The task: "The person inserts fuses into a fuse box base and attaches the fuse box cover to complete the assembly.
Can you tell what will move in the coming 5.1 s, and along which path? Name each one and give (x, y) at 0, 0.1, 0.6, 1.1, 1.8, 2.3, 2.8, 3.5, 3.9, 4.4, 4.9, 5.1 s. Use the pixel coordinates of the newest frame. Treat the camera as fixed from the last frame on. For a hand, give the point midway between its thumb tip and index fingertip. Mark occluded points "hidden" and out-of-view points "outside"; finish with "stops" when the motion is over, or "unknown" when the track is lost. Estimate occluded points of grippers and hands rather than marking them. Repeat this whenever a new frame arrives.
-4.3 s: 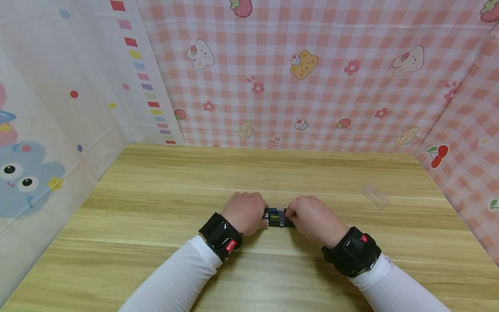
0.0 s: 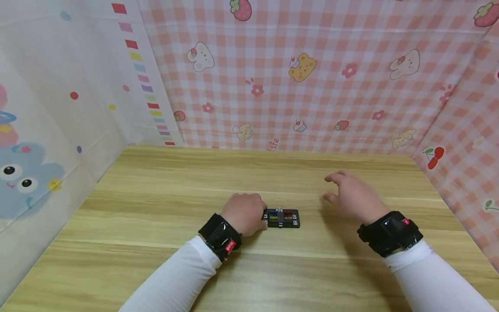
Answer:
clear plastic fuse box cover: (372, 197) (372, 197) (372, 197) (372, 197) (371, 195) (370, 194) (370, 195) (368, 195) (366, 192) (363, 188) (359, 184) (355, 183)
right hand: (319, 187) (324, 185) (348, 181) (359, 185) (365, 192) (364, 196) (365, 198) (366, 195) (366, 190) (360, 187) (353, 183) (348, 182)

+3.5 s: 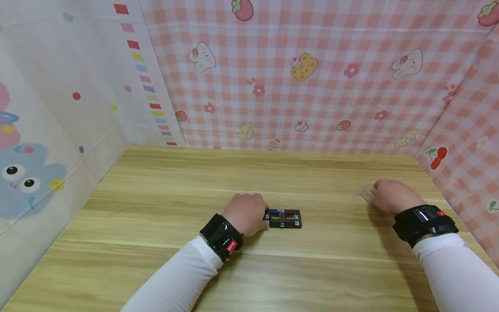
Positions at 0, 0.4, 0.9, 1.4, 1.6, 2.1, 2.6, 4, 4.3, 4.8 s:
clear plastic fuse box cover: (370, 195) (368, 193) (365, 188) (361, 185) (357, 184) (342, 182) (324, 185) (289, 206) (285, 208) (283, 212)
right hand: (368, 195) (368, 190) (362, 187) (355, 183) (350, 182) (335, 183) (319, 187) (285, 203) (283, 206) (281, 209)

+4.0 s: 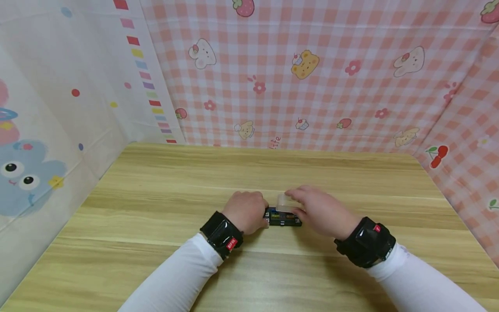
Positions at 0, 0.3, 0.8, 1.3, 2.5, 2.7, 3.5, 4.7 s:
clear plastic fuse box cover: (289, 204) (285, 206) (283, 210) (282, 212) stops
right hand: (286, 201) (283, 204) (281, 207) (280, 209) stops

